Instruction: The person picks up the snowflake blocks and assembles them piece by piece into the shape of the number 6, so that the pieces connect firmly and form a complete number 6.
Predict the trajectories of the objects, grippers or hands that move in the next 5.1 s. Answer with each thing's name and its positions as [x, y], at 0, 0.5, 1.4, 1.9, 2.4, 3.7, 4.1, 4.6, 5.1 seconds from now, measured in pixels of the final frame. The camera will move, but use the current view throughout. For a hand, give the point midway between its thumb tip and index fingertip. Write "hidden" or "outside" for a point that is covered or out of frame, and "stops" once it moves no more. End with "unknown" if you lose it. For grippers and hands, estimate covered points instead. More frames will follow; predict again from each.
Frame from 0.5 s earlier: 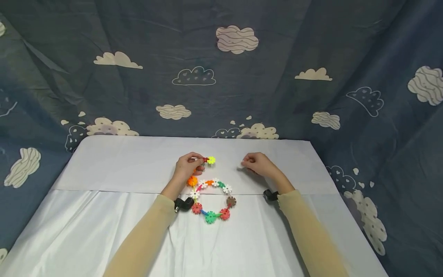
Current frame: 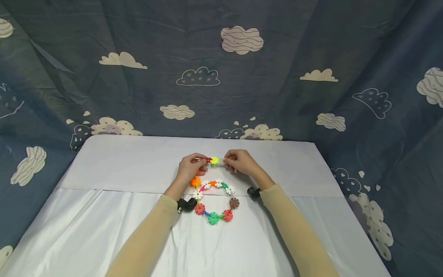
multicolored snowflake block number 6: [213, 185] [212, 185] [213, 184] [216, 170] [217, 169] [216, 165] stops
pale gray snowflake block: [222, 161] [219, 160] [220, 158] [224, 150] [226, 152] stops
left hand: [214, 159] [213, 159] [214, 158] [217, 148] [211, 154] [206, 177] [206, 178] [205, 178] [200, 165]
right hand: [230, 161] [227, 160] [234, 184] [237, 174] [238, 175] [221, 192] [219, 189] [215, 186] [243, 166]

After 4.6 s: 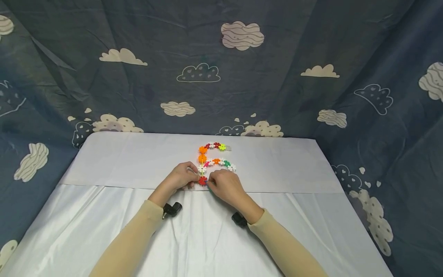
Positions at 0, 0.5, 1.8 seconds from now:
left hand: [206, 175] [201, 162] [216, 174]
right hand: [216, 182] [244, 163] [240, 168]

